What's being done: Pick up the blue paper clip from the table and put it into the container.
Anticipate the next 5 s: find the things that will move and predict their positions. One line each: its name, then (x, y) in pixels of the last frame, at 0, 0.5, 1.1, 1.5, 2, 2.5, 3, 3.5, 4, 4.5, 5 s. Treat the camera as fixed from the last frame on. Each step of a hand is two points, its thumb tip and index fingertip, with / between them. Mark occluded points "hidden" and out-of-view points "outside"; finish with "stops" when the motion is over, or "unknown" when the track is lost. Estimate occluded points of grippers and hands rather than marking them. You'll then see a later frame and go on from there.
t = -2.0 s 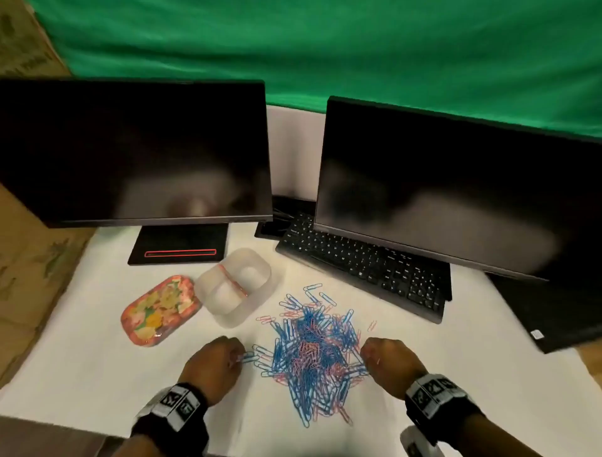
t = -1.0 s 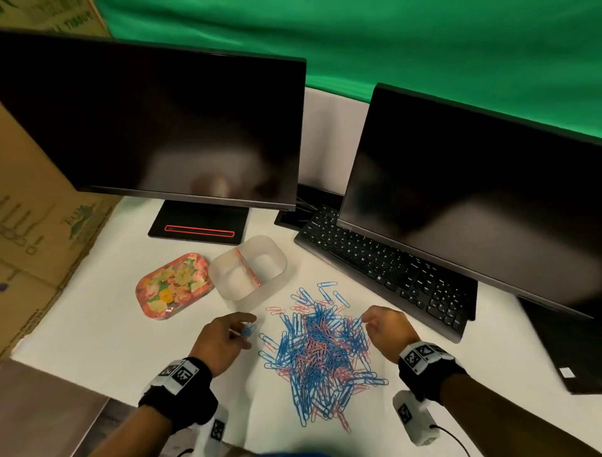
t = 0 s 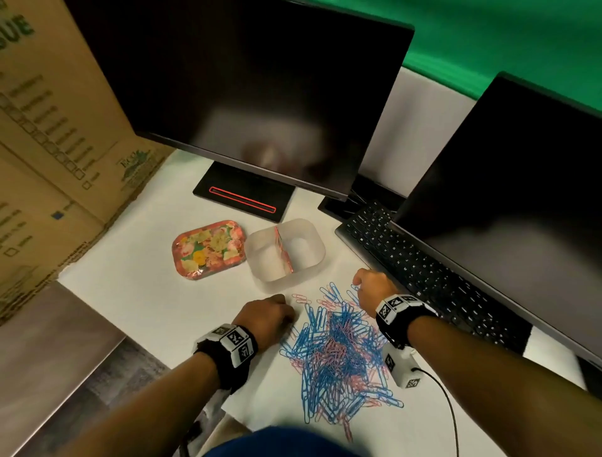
bunch of blue paper clips: hidden hidden (270, 304) (273, 284) (254, 255) (263, 266) stops
bunch of blue paper clips: hidden hidden (376, 301) (375, 305) (298, 250) hidden hidden hidden hidden hidden hidden
left hand: (291, 320)/(295, 319) (281, 306)/(288, 305) (281, 291)/(288, 295) (283, 263)/(291, 269) (260, 219)/(267, 230) (258, 276)/(261, 279) (262, 339)/(263, 339) (272, 325)/(272, 318) (280, 333)/(290, 326) (296, 336)/(291, 332) (286, 321)/(291, 326)
right hand: (369, 288)/(356, 281) (392, 303)/(385, 292) (381, 308)/(372, 299) (387, 312)/(378, 306) (298, 254)/(297, 260) (307, 264)/(298, 266) (292, 337)/(286, 333) (285, 334)/(278, 325) (328, 317)/(312, 315) (305, 345)/(325, 351) (330, 335)/(336, 343)

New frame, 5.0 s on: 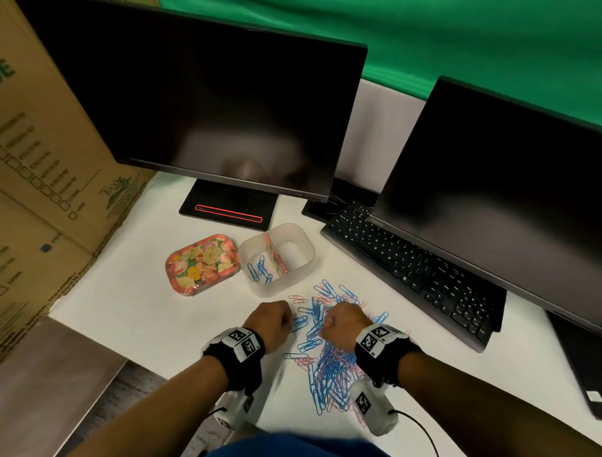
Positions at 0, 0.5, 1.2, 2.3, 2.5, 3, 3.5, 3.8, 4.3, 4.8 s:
bunch of blue paper clips: (298, 323) (298, 304) (288, 300) (263, 267) (265, 269) hidden hidden hidden hidden hidden
bunch of blue paper clips: (330, 321) (331, 317) (332, 308) hidden hidden hidden hidden hidden hidden hidden
left hand: (287, 321)/(292, 324) (291, 309)/(296, 309) (305, 298)/(309, 304) (261, 256)/(266, 262) (255, 255)/(260, 263) (285, 260)/(294, 262) (309, 328)/(311, 330) (332, 310)/(340, 306) (324, 293)/(342, 284) (335, 299)/(348, 291)
right hand: (330, 327)/(337, 333) (319, 328)/(325, 327) (323, 310)/(320, 315) (287, 257)/(279, 253) (277, 258)/(267, 253) (307, 264)/(295, 261) (366, 335)/(364, 338) (389, 326)/(381, 313) (388, 322)/(386, 322) (399, 325)/(394, 328)

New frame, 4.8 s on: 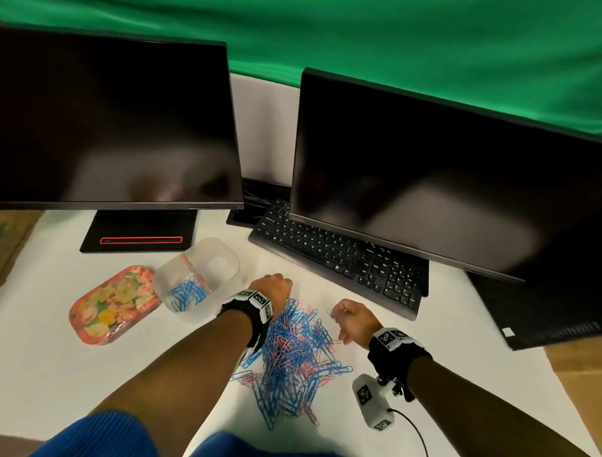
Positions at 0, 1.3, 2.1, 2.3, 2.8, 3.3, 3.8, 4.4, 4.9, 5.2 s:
bunch of blue paper clips: hidden (245, 306) hidden hidden hidden hidden (189, 347) (212, 336) (225, 334) (189, 320)
left hand: (272, 304)/(285, 293) (255, 311)/(254, 314) (270, 307)/(273, 305) (270, 305)/(275, 299) (247, 318)/(250, 319) (245, 331)/(242, 333) (193, 339)/(202, 339) (218, 341)/(220, 343) (218, 338)/(214, 341) (200, 320)/(203, 320)
right hand: (337, 315)/(332, 319) (305, 304)/(295, 306) (294, 314)/(280, 310) (302, 313)/(286, 304) (304, 294)/(303, 305) (306, 302)/(294, 309) (234, 354)/(224, 352) (244, 360)/(234, 363) (243, 352)/(238, 351) (232, 309)/(223, 297)

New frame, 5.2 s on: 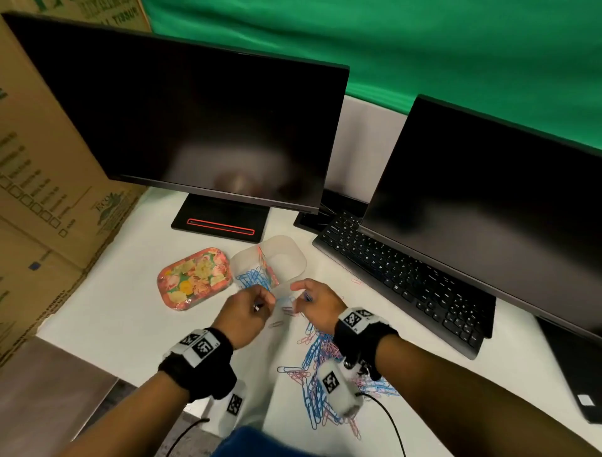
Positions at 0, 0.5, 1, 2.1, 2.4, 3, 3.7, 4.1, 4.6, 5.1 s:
bunch of blue paper clips: (259, 305) (256, 284) hidden hidden hidden hidden hidden hidden hidden hidden
bunch of blue paper clips: hidden hidden hidden hidden (303, 326) (296, 300) hidden hidden hidden (304, 314)
left hand: (269, 308)/(273, 308) (257, 261)/(253, 267) (268, 262)/(271, 259) (295, 339)/(300, 335) (297, 327)/(308, 327) (297, 286)/(299, 307) (309, 338)/(307, 336) (307, 335)/(308, 336) (301, 329)/(315, 333) (313, 318)/(319, 322)
right hand: (297, 304)/(290, 292) (267, 270)/(255, 263) (322, 276)/(308, 270) (386, 358)/(381, 356) (398, 348)/(390, 341) (381, 348)/(379, 348) (384, 352)/(380, 345) (377, 354)/(372, 350) (376, 347)/(373, 348) (381, 320)/(383, 326)

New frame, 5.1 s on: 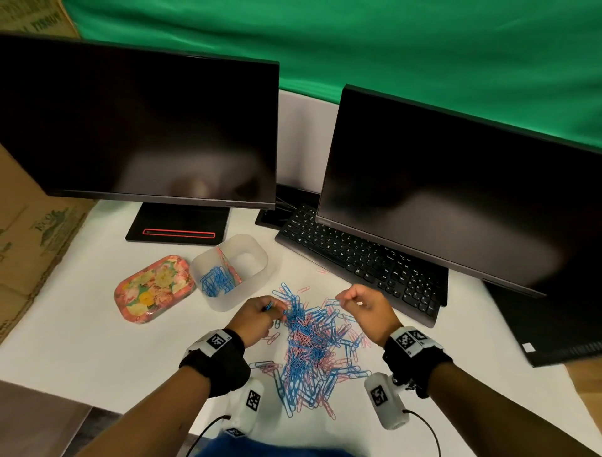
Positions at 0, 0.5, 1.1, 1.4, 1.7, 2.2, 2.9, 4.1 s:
bunch of blue paper clips: (269, 307) (258, 297) (211, 276) hidden hidden hidden hidden hidden
bunch of blue paper clips: (334, 302) (299, 288) hidden hidden hidden hidden hidden hidden
bunch of blue paper clips: hidden hidden hidden hidden (263, 364) (258, 345) (261, 341) (213, 281)
bunch of blue paper clips: hidden hidden hidden hidden hidden hidden (308, 372) (236, 275)
left hand: (279, 311)/(284, 313) (260, 278)/(269, 276) (203, 248)/(210, 254) (242, 290)/(247, 290) (258, 364)/(257, 355) (250, 346)/(248, 346) (253, 341)/(253, 340) (215, 252)/(223, 265)
right hand: (342, 302)/(343, 307) (297, 276)/(297, 278) (229, 262)/(226, 263) (287, 292)/(280, 297) (303, 349)/(300, 350) (300, 409)/(284, 400) (310, 369)/(312, 365) (247, 281)/(243, 278)

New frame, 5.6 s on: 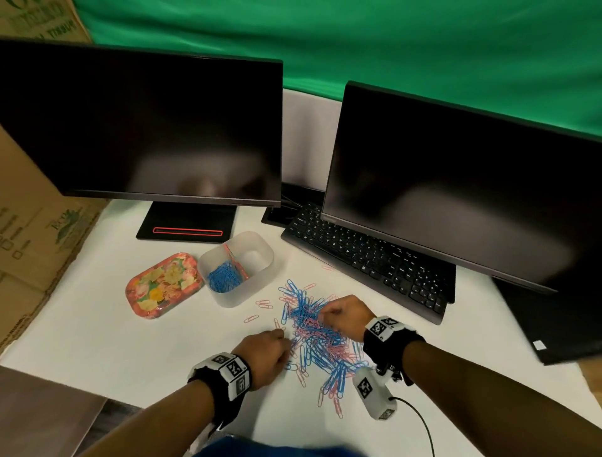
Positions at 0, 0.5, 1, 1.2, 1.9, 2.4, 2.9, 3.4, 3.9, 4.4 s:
bunch of blue paper clips: hidden (286, 331) hidden hidden hidden (254, 301) (215, 274) hidden hidden hidden
bunch of blue paper clips: (320, 318) (333, 317) hidden hidden hidden (293, 295) (225, 267) hidden hidden hidden
left hand: (285, 355)/(283, 358) (280, 332)/(292, 328) (296, 339)/(292, 336) (285, 340)/(286, 339) (287, 338)/(290, 340) (262, 288)/(270, 280) (206, 248)/(211, 249) (229, 262)/(237, 258) (284, 364)/(287, 361) (280, 359)/(281, 356)
right hand: (319, 317)/(318, 318) (332, 317)/(328, 312) (321, 338)/(320, 353) (320, 359)/(325, 361) (325, 342)/(326, 347) (291, 303)/(292, 300) (227, 260)/(229, 263) (259, 256)/(251, 253) (317, 349)/(297, 351) (311, 357)/(310, 355)

